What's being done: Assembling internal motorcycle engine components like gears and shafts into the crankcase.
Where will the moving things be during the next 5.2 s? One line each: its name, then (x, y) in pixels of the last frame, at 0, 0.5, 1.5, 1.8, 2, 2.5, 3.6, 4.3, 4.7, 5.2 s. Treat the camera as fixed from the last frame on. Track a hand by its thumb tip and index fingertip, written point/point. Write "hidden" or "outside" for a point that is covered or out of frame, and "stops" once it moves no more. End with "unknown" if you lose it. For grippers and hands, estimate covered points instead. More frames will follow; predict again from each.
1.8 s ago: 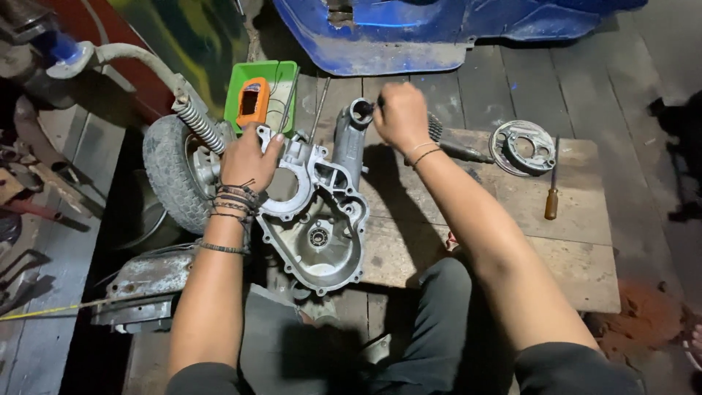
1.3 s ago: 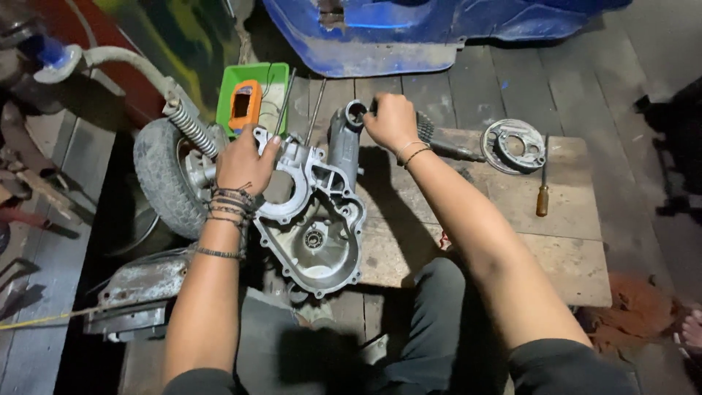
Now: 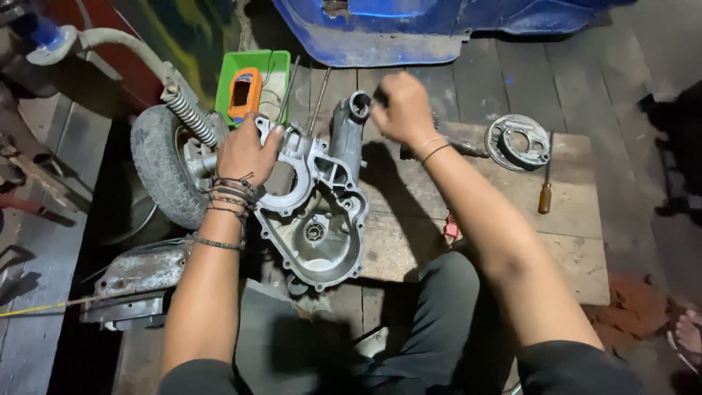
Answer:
small dark hand tool: (380, 97) (361, 106) (385, 92) (370, 102) (378, 96) (385, 93) (368, 98) (368, 107) (366, 109) (376, 103)
right hand: (378, 102)/(386, 104) (365, 116)/(370, 106) (378, 100)/(389, 94) (365, 113)/(373, 108) (368, 99)/(375, 98) (375, 94)/(385, 99) (358, 95)/(361, 100) (375, 112)/(378, 110) (371, 114)/(378, 112) (370, 107)/(378, 112)

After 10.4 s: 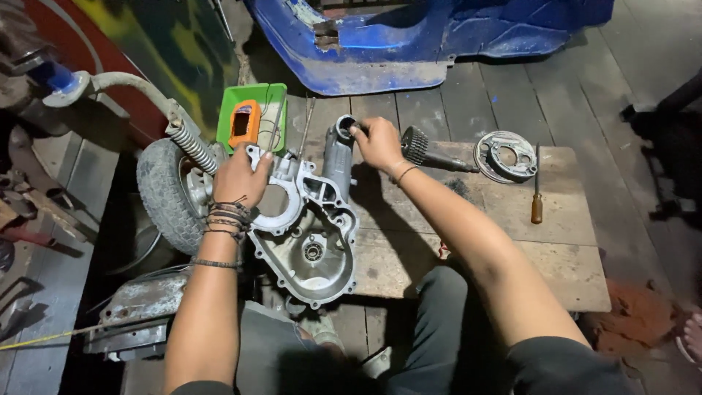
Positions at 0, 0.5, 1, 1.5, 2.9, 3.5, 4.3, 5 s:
small dark hand tool: (358, 127) (348, 126) (360, 128) (354, 124) (352, 127) (372, 121) (360, 131) (372, 117)
left hand: (267, 154)/(253, 150) (269, 156)/(251, 150) (274, 155)/(254, 149) (273, 154)/(256, 149) (270, 155)/(252, 149) (283, 158)/(266, 150) (279, 158)/(262, 153) (273, 154)/(256, 149)
right hand: (354, 131)/(360, 139) (352, 130)/(354, 129) (361, 127)/(368, 137) (349, 123)/(352, 127) (362, 131)/(364, 132) (368, 118)/(372, 125) (368, 136)/(370, 137) (366, 117)/(370, 115)

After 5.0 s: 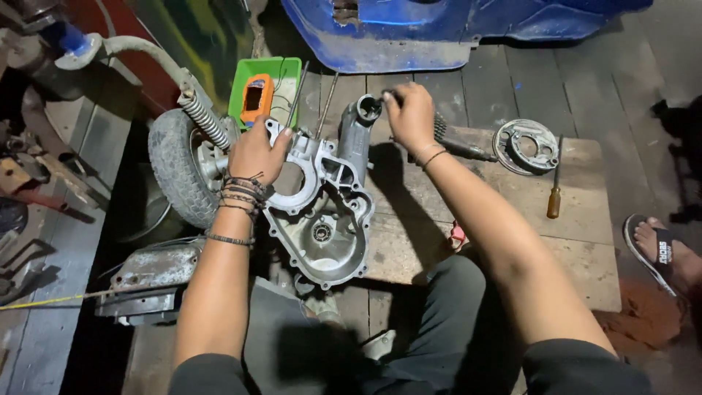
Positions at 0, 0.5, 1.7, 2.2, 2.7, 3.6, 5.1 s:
grey aluminium crankcase half: (320, 199) (319, 197) (322, 198) (322, 197) (323, 198) (343, 206) (371, 209)
small dark hand tool: (392, 97) (378, 108) (379, 108) (374, 109) (436, 110) (457, 122) (486, 118)
left hand: (287, 129)/(270, 123) (289, 131)/(273, 125) (290, 131)/(274, 127) (292, 131)/(277, 128) (293, 131)/(273, 123) (323, 150)/(302, 132) (370, 161)/(346, 137)
right hand: (385, 95)/(390, 94) (385, 107)/(393, 114) (376, 109)/(384, 115) (375, 115)/(387, 117) (431, 113)/(444, 116) (452, 124)/(463, 126) (464, 117)/(495, 125)

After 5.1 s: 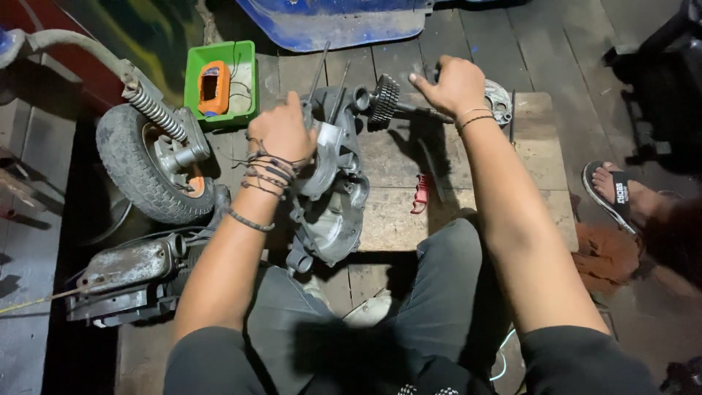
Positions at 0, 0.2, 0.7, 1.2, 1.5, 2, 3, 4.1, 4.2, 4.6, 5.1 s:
grey aluminium crankcase half: (327, 176) (320, 173) (302, 173) (296, 176) (296, 176) (298, 175) (333, 183) (343, 179) (346, 180) (345, 177) (346, 173)
steel shaft with gear cluster: (398, 106) (398, 106) (398, 104) (396, 116) (397, 126) (430, 120) stops
left hand: (319, 127)/(291, 106) (302, 124)/(274, 111) (268, 124)/(246, 110) (263, 125)/(244, 109) (265, 124)/(245, 112) (266, 123)/(244, 113) (338, 128)/(323, 114) (303, 118)/(283, 128) (299, 133)/(284, 147) (317, 155)/(299, 164) (309, 113)/(288, 113)
right hand: (409, 75)/(441, 81) (421, 91)/(445, 90) (415, 105)/(424, 106) (414, 114)/(418, 113) (414, 125)/(420, 125) (454, 127)/(453, 125) (423, 92)/(430, 91) (374, 111)/(393, 125) (379, 111)/(396, 125) stops

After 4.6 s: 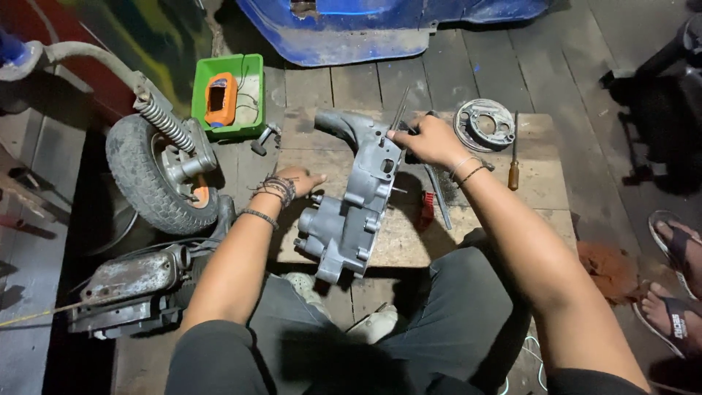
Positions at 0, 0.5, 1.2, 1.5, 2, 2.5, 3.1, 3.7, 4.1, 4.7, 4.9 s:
grey aluminium crankcase half: (354, 197) (356, 194) (354, 191) (353, 194) (349, 193) (351, 193) (336, 187) (291, 185) (294, 184) (301, 186) (307, 189)
left hand: (327, 175)/(307, 182) (318, 132)/(297, 131) (336, 120)/(318, 126) (343, 118)/(328, 121) (361, 146)/(356, 163) (343, 185)/(312, 194) (299, 186)/(307, 186) (244, 151)/(231, 160) (248, 147)/(234, 156) (259, 149)/(246, 154) (267, 155)/(252, 159)
right hand: (394, 133)/(407, 148) (393, 136)/(411, 148) (392, 136)/(410, 150) (396, 137)/(412, 154) (378, 134)/(380, 157) (382, 139)/(385, 157) (380, 147)/(380, 164) (346, 153)/(351, 171) (354, 170)/(357, 188) (361, 192)/(372, 217) (381, 208)/(400, 215)

